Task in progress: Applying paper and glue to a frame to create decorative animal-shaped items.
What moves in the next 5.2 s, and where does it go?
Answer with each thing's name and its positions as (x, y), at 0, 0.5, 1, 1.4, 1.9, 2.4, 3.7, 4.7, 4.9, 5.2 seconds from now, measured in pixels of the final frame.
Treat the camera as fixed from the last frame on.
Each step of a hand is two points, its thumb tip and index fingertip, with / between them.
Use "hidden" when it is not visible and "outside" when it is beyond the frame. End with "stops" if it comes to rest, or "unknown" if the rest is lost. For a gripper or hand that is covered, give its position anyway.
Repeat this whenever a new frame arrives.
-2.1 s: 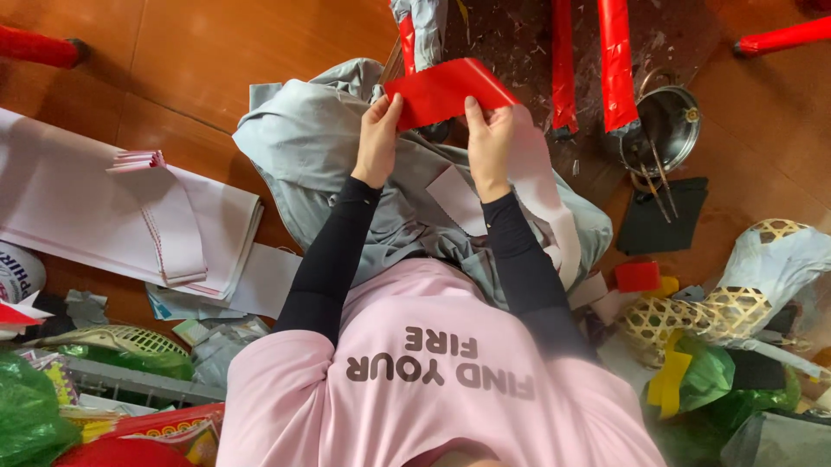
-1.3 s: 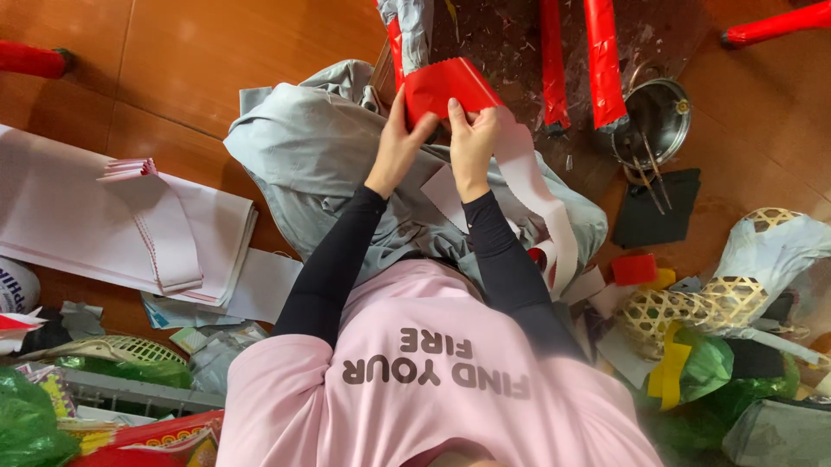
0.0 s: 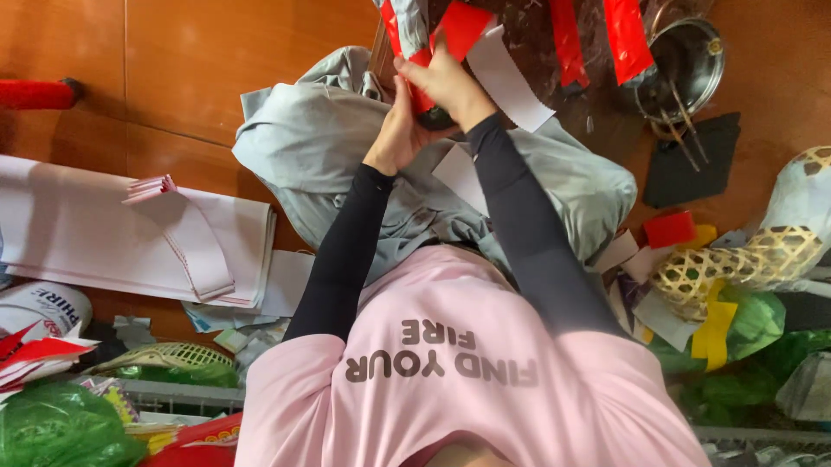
red paper strip with white back: (464, 32) (352, 88) outside (483, 47) (491, 48) (357, 54) (473, 36) (449, 27) stops
bamboo animal frame with red legs: (409, 29) (406, 29) (394, 8) (396, 4) (408, 22) (409, 23) (393, 17) (417, 20) (412, 20) (399, 12)
left hand: (395, 79)/(439, 77) (342, 88)/(288, 81) (500, 4)/outside (420, 89)/(412, 68) (441, 96)/(432, 68) (344, 42)/(280, 16) (415, 64)/(424, 70) (411, 47)/(415, 27) (406, 71)/(406, 57) (389, 75)/(391, 74)
right hand: (401, 59)/(450, 15) (404, 80)/(395, 69) (417, 104)/(418, 73) (450, 79)/(445, 75) (413, 71)/(433, 78) (404, 47)/(396, 40) (563, 67)/(557, 69) (445, 126)/(430, 133) (454, 113)/(433, 121) (448, 114)/(424, 129)

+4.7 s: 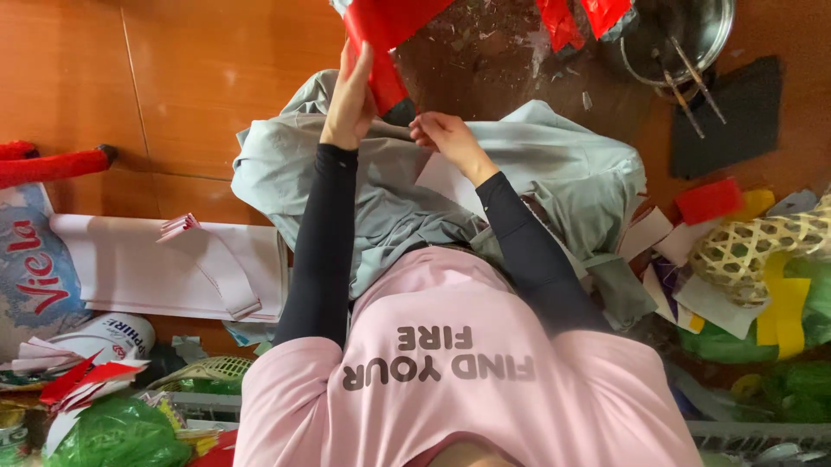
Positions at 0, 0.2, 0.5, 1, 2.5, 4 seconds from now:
red paper strip with white back: (400, 18) (402, 20) (405, 18) (404, 8) (400, 39) (392, 31)
bamboo animal frame with red legs: (364, 19) (360, 20) (354, 15) (341, 2) (349, 1) (356, 11)
left hand: (364, 47)/(368, 27) (368, 72)/(367, 57) (361, 78)/(364, 76) (382, 100)/(380, 84) (375, 87)/(392, 87) (398, 101)/(391, 75)
right hand: (425, 117)/(413, 127) (429, 103)/(412, 114) (423, 105)/(404, 124) (419, 62)/(385, 59) (420, 80)/(389, 96) (419, 54)/(406, 46)

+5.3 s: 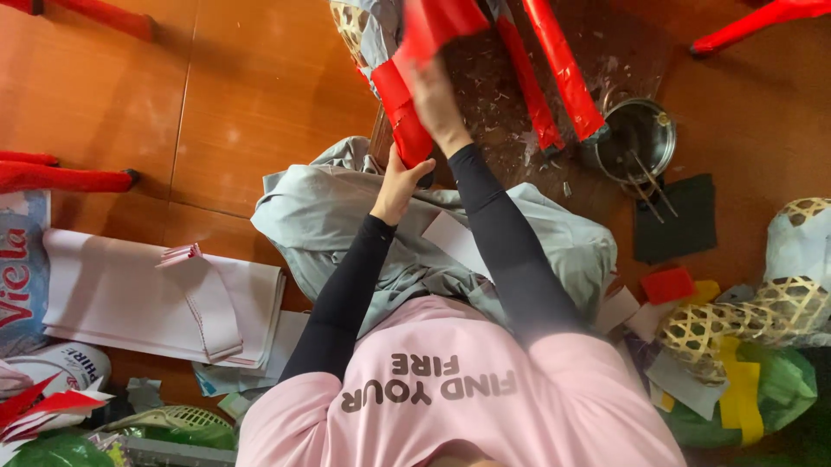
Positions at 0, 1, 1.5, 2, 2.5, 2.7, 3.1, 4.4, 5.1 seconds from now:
red paper strip with white back: (435, 26) (408, 58) (332, 125) (402, 120) (405, 129) (418, 134) (427, 137) (350, 123) (327, 123)
bamboo animal frame with red legs: (379, 32) (378, 47) (383, 70) (391, 87) (397, 94) (400, 98) (400, 101) (400, 110) (391, 95)
left hand: (432, 160)/(413, 132) (435, 164)/(416, 139) (431, 166)/(417, 139) (417, 153)/(411, 134) (428, 177)/(426, 155) (428, 175)/(428, 158) (429, 177)/(425, 156) (395, 164)/(433, 172) (284, 112)/(220, 116)
right hand: (412, 63)/(401, 51) (430, 47)/(434, 8) (438, 96)/(431, 86) (481, 123)/(467, 111) (438, 138)/(444, 118) (441, 146)/(459, 125) (458, 148)/(489, 128) (406, 156)/(404, 143) (400, 155)/(423, 114)

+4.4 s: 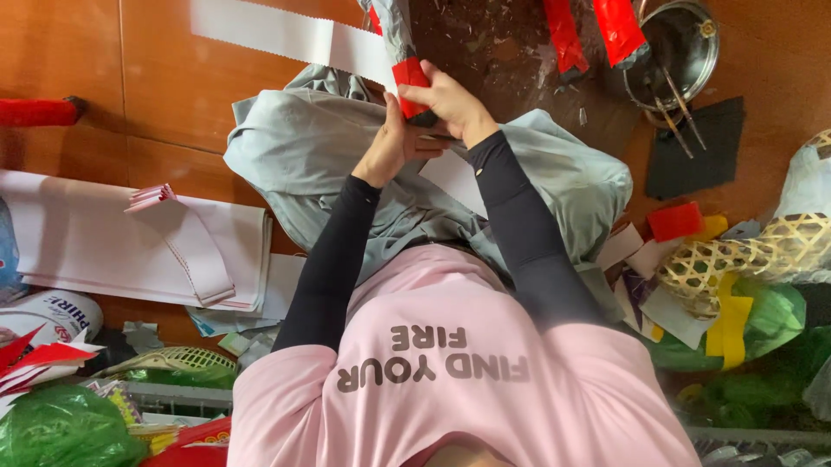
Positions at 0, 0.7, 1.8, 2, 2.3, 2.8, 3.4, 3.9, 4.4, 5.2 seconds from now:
red paper strip with white back: (331, 44) (301, 47) (432, 58) (433, 60) (445, 58) (438, 49) outside (468, 41) (467, 37) outside
bamboo animal frame with red legs: (393, 26) (382, 7) outside outside outside outside (397, 16) outside outside outside
left hand: (388, 99)/(434, 108) (243, 32)/(160, 39) (426, 94)/(424, 76) (429, 97)/(421, 76) (411, 104)/(415, 79) (398, 117)/(374, 85) outside (423, 94)/(390, 61) (425, 102)/(409, 78) (441, 29)/outside
right hand: (401, 89)/(399, 71) (395, 90)/(423, 34) (446, 63)/(438, 71) (468, 71)/(453, 104) (401, 86)/(435, 46) (394, 88)/(388, 73) (397, 107)/(409, 60) (439, 67)/(426, 67) (386, 70)/(406, 54) (424, 49)/(413, 55)

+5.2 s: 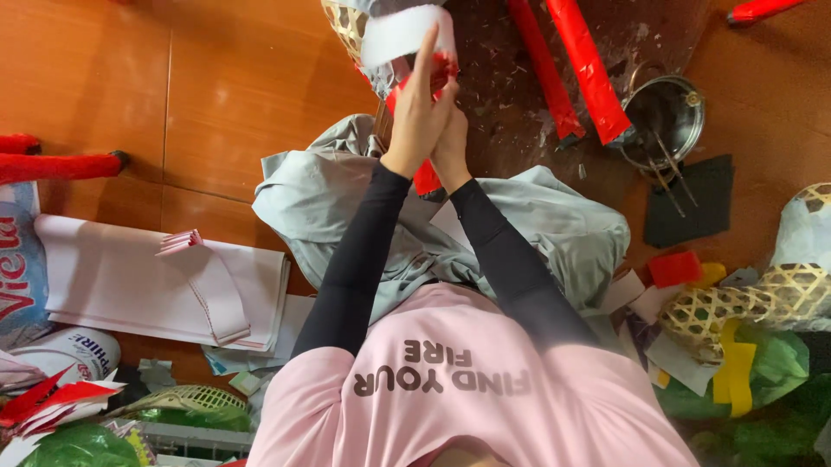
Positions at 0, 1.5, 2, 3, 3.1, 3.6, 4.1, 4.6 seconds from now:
red paper strip with white back: (409, 36) (429, 85) (423, 88) (366, 84) (370, 84) (412, 27) (439, 39) (424, 59)
bamboo animal frame with red legs: (390, 32) outside outside outside outside outside outside outside
left hand: (449, 81)/(428, 27) (410, 97)/(410, 90) (413, 100)/(418, 90) (391, 89)/(411, 83) (359, 72)/(375, 60) (410, 30)/outside (425, 73)/(440, 65) (436, 73)/(440, 76)
right hand: (434, 98)/(424, 104) (402, 151)/(419, 113) (433, 81)/(428, 77) (379, 68)/(374, 78) (390, 63)/(379, 71) (415, 78)/(424, 60) (462, 72)/(458, 76) (432, 150)/(463, 98)

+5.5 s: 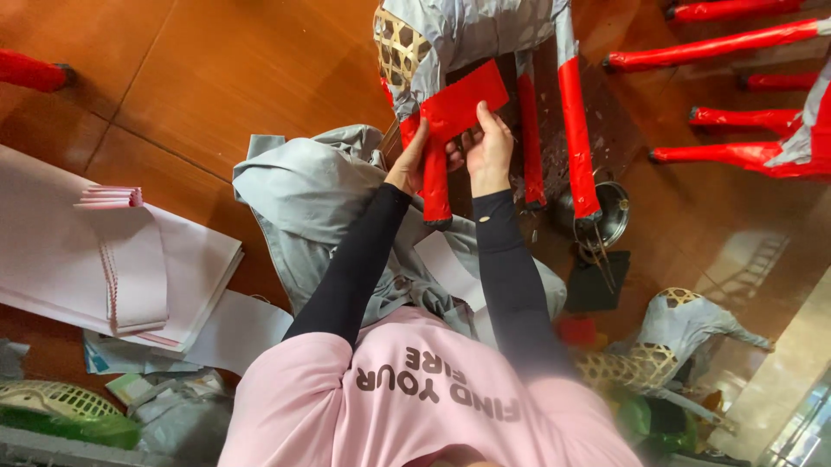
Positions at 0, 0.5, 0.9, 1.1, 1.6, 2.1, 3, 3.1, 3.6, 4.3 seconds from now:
red paper strip with white back: (462, 102) (438, 113) (434, 118) (431, 118) (427, 108) (418, 110) (430, 109) (439, 100) (522, 56) (405, 86)
bamboo animal frame with red legs: (474, 32) (471, 26) (468, 31) (462, 21) (467, 13) outside (484, 3) outside outside outside
left hand: (418, 117)/(457, 131) (454, 131)/(450, 134) (445, 123)/(452, 125) (446, 133)/(449, 135) (397, 76)/(407, 79) (387, 74)/(398, 65) (402, 54)/(410, 56) (408, 47)/(416, 40) (411, 144)/(400, 97) (308, 147)/(272, 94)
right hand: (484, 103)/(486, 106) (486, 110)/(507, 97) (414, 87)/(448, 84) (407, 84)/(408, 85) (409, 91)/(440, 66) (404, 150)/(433, 111) (413, 141)/(440, 105) (423, 135)/(445, 97) (512, 119)/(501, 66) (401, 133)/(394, 85)

